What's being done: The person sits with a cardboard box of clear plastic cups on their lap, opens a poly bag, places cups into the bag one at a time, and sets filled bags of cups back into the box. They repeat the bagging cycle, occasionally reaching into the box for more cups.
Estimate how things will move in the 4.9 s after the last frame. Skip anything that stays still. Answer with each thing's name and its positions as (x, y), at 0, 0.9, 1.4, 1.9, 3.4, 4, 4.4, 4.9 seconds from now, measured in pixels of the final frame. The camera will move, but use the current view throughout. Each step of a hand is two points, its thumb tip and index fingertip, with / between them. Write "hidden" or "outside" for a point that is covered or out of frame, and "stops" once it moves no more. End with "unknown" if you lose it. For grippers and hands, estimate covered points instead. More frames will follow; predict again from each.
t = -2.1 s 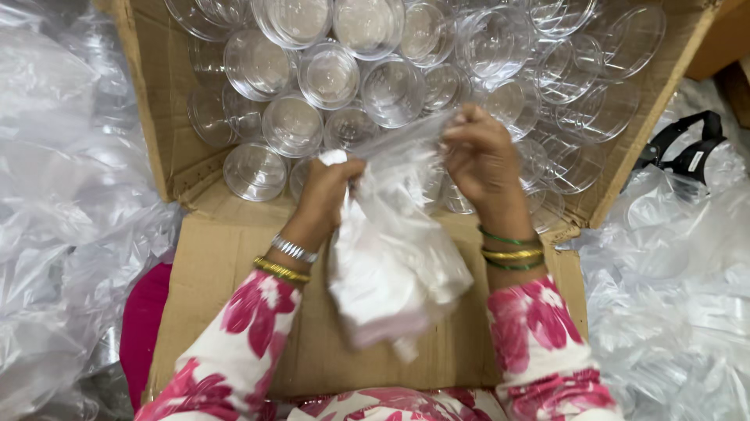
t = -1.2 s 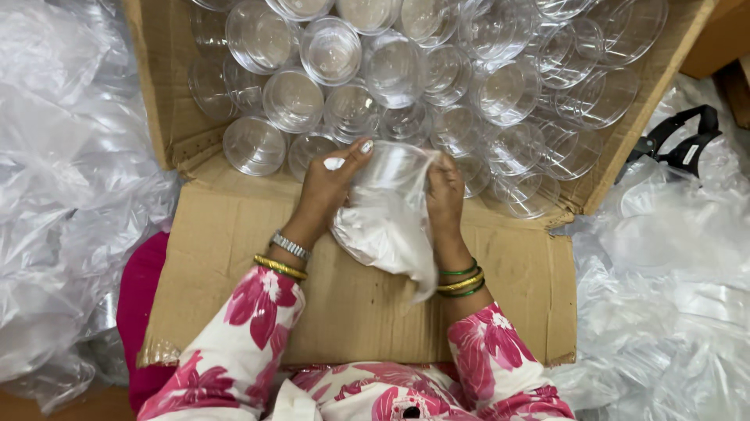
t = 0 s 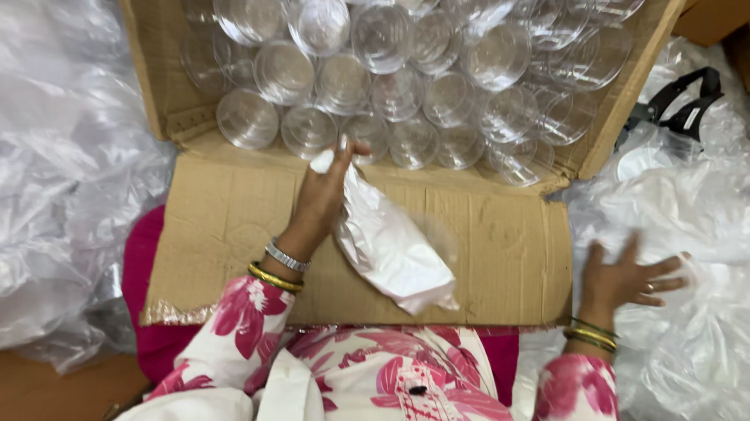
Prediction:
bundle of white poly bags: (387, 240) (376, 234) (369, 230) (382, 212) (313, 251) (328, 255) (332, 258) (321, 258)
clear poly bag: hidden (384, 188) (387, 196) (401, 149) (659, 229) (683, 237) hidden hidden
left hand: (351, 151)/(365, 154) (352, 166)/(341, 139) (348, 144)/(346, 136) (352, 98)/(357, 106) (321, 175)/(338, 159) (345, 172)/(346, 146) (323, 166)/(336, 134) (316, 175)/(305, 171)
right hand: (623, 242)/(644, 243) (412, 150)/(406, 148) (422, 139)/(422, 124) (501, 20)/(490, 41) outside/(736, 277) (641, 231)/(659, 229) (364, 192)/(364, 186) (369, 170)/(360, 161)

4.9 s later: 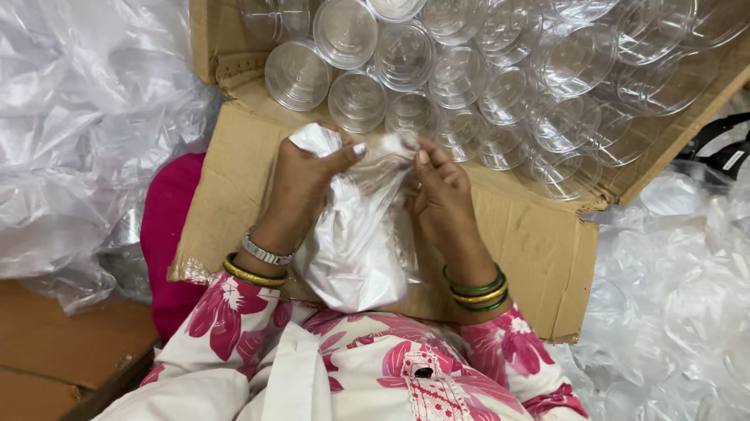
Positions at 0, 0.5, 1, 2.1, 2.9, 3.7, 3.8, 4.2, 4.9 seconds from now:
bundle of white poly bags: (352, 240) (353, 238) (357, 250) (352, 205) (353, 258) (375, 238) (372, 238) (391, 238) (378, 248)
clear poly bag: (384, 193) (376, 190) (388, 199) (363, 138) (419, 223) (680, 277) (680, 277) hidden hidden
clear plastic cup: (356, 102) (356, 102) (356, 102) (360, 112) (417, 177) hidden hidden hidden hidden
left hand: (361, 152)/(349, 145) (350, 128)/(351, 147) (348, 126)/(357, 154) (343, 109)/(331, 115) (394, 151)/(402, 153) (377, 124)/(394, 121) (395, 154)/(389, 121) (408, 154)/(407, 123) (398, 158)/(388, 148)
right hand: (416, 157)/(408, 145) (406, 147)/(395, 156) (434, 115)/(414, 125) (384, 111)/(386, 103) (420, 161)/(412, 160) (642, 293)/(686, 298) (663, 294)/(693, 295) (570, 211)/(571, 204) (445, 153)/(452, 149)

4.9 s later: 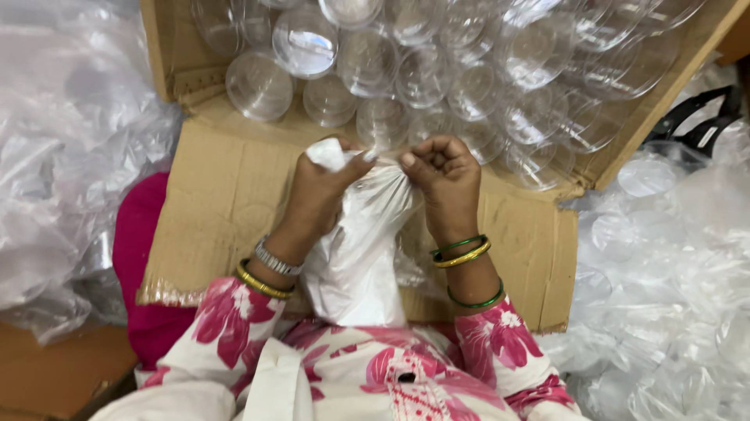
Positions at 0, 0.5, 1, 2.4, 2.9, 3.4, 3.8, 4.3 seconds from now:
bundle of white poly bags: (354, 251) (362, 246) (365, 233) (359, 266) (331, 229) (295, 179) (320, 235) (367, 237)
clear poly bag: (387, 193) (392, 200) (390, 178) (423, 210) (587, 240) (665, 216) hidden hidden
clear plastic cup: (382, 122) hidden hidden (430, 180) (616, 237) (672, 219) hidden hidden
clear plastic cup: hidden hidden hidden (256, 83) (256, 83) (259, 74) (335, 98) (329, 98)
crumpled transparent bag: (410, 263) hidden hidden (412, 296) (380, 234) (399, 245) (418, 255) (446, 270)
left hand: (366, 159)/(356, 150) (350, 123)/(365, 118) (343, 87)/(364, 94) (403, 155)/(412, 148) (325, 116)/(306, 101) (293, 102)/(230, 68) (355, 132)/(294, 79) (415, 167)/(407, 114)
right hand: (412, 151)/(420, 146) (446, 103)/(430, 116) (441, 88)/(430, 97) (430, 152)/(425, 159) (683, 252)/(671, 254) (669, 257)/(707, 249) (501, 182)/(530, 155) (454, 189)/(447, 180)

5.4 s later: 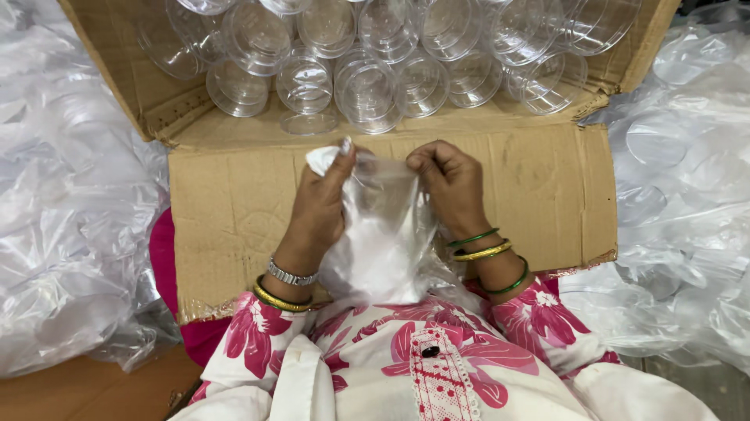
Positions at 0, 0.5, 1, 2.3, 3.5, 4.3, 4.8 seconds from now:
bundle of white poly bags: (369, 251) (358, 215) (356, 222) (322, 222) (330, 224) (335, 258) (353, 269)
clear poly bag: (387, 205) (389, 165) (385, 149) (740, 121) hidden hidden hidden
clear plastic cup: hidden hidden hidden hidden hidden (342, 152) (371, 156)
clear plastic cup: hidden hidden hidden hidden (337, 28) (419, 144) (400, 157)
crumpled transparent bag: hidden (432, 215) (406, 241) (367, 181) (366, 177) (411, 245) (419, 249)
left hand: (345, 151)/(361, 161) (336, 98)/(326, 104) (351, 92)/(352, 99) (277, 120)/(269, 108) (287, 127)/(276, 109) (303, 127)/(342, 122) (360, 151)/(366, 125)
right hand: (415, 157)/(413, 163) (432, 100)/(448, 89) (417, 88)/(412, 75) (715, 155)/(749, 153) (309, 44)/(330, 47) (426, 116)/(423, 89) (419, 173)/(418, 137)

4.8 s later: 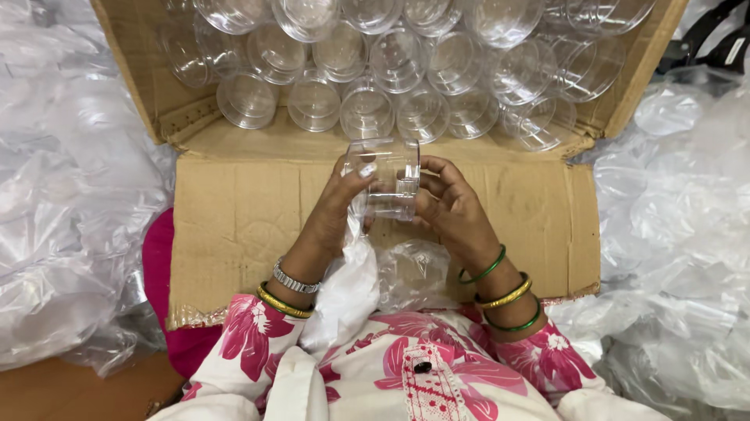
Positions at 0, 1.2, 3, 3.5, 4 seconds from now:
bundle of white poly bags: (346, 287) (342, 281) hidden (129, 289) (267, 280)
clear plastic cup: (373, 178) (365, 150) hidden hidden hidden
clear plastic cup: (401, 181) (405, 155) (395, 131) stops
left hand: (364, 172)/(370, 148) (360, 152)/(361, 142) unknown
right hand: (417, 198)/(418, 163) (383, 187)/(404, 107) unknown

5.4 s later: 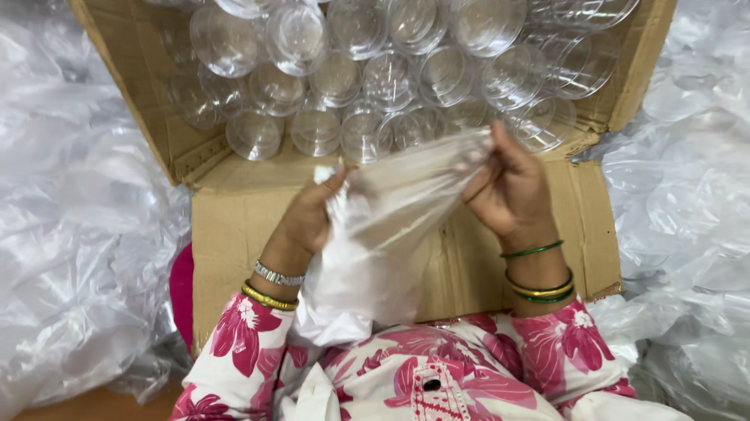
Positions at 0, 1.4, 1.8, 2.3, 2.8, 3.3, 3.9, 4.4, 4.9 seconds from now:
bundle of white poly bags: (337, 281) (377, 283) (340, 259) (346, 275) (346, 276) (341, 261) (377, 274) (374, 275) (361, 282)
clear poly bag: (404, 210) (468, 241) outside hidden hidden hidden hidden hidden hidden
stack of clear plastic cups: hidden hidden hidden hidden outside (380, 103) (390, 86) stops
clear poly bag: hidden hidden hidden hidden hidden hidden (395, 219) (401, 220) (380, 192)
left hand: (351, 179)/(361, 180) (413, 178)/(407, 179) (327, 146)/(321, 148) (330, 165)/(324, 166) (335, 162)/(328, 166) (322, 155)/(316, 151) (375, 201)/(370, 168) (374, 192)/(370, 189) (348, 155)/(351, 156)
right hand: (496, 135)/(490, 143) (552, 189)/(541, 203) outside unknown

